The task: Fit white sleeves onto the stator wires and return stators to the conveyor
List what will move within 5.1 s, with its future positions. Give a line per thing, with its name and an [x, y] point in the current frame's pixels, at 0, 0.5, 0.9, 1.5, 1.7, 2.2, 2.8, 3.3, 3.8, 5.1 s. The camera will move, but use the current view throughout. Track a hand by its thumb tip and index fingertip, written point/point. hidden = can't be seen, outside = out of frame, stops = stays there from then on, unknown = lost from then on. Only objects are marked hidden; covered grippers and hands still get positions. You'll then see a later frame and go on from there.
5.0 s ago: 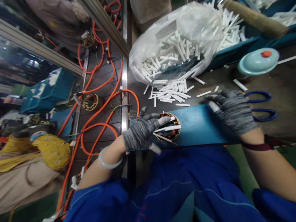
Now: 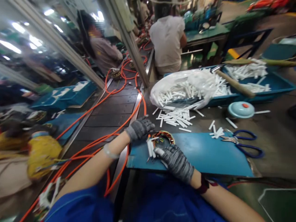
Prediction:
copper-wound stator with orange cable: [161, 144] [166, 145] [168, 147] [166, 147] [169, 146] [168, 146] [164, 145] [161, 145] [163, 147] [165, 147]
right hand: [164, 158]/[155, 153] [183, 147]/[177, 137] [180, 152]/[181, 154] [182, 146]/[185, 159] [181, 148]/[188, 159] [181, 153]/[173, 141] [171, 151]/[165, 147] [165, 149]/[163, 148] [181, 155]/[175, 148] [166, 150]/[169, 155]

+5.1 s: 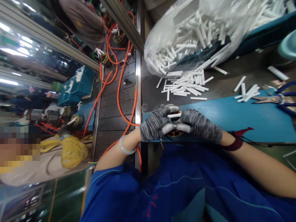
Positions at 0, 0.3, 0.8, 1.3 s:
copper-wound stator with orange cable: [173, 122] [174, 123] [172, 122] [169, 117]
left hand: [172, 125]/[178, 119] [183, 127]/[186, 117] [161, 131]/[169, 115] [161, 122]/[165, 117]
right hand: [173, 125]/[178, 129] [184, 123]/[184, 116] [180, 133]/[172, 134] [163, 139]/[172, 138]

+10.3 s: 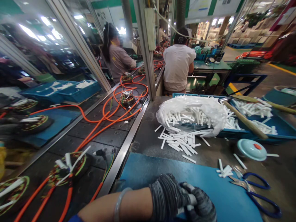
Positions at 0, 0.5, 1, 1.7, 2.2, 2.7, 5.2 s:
copper-wound stator with orange cable: [128, 101] [128, 101] [128, 101] [128, 101] [128, 101] [128, 101] [125, 117]
left hand: [191, 209]/[190, 204] [190, 209]/[190, 205] [188, 208]/[189, 202] [190, 208]/[190, 203] [191, 206]/[191, 201] [191, 207]/[192, 201] [124, 110]/[123, 113]
right hand: [188, 201]/[184, 185] [187, 200]/[183, 184] [188, 200]/[188, 185] [189, 198]/[185, 182] [189, 202]/[184, 185] [189, 201]/[185, 185] [191, 193]/[184, 184]

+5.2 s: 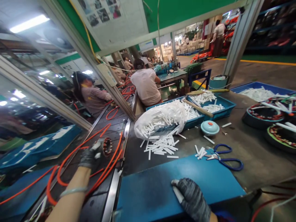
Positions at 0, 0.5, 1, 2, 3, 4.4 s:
copper-wound stator with orange cable: [105, 147] [125, 160] [149, 176] [153, 173] [157, 180] [157, 181]
right hand: [179, 187]/[174, 183] [177, 186]/[173, 183] [169, 193]/[162, 190] [168, 186]/[164, 188] [170, 179]/[163, 174] [172, 187]/[166, 168]

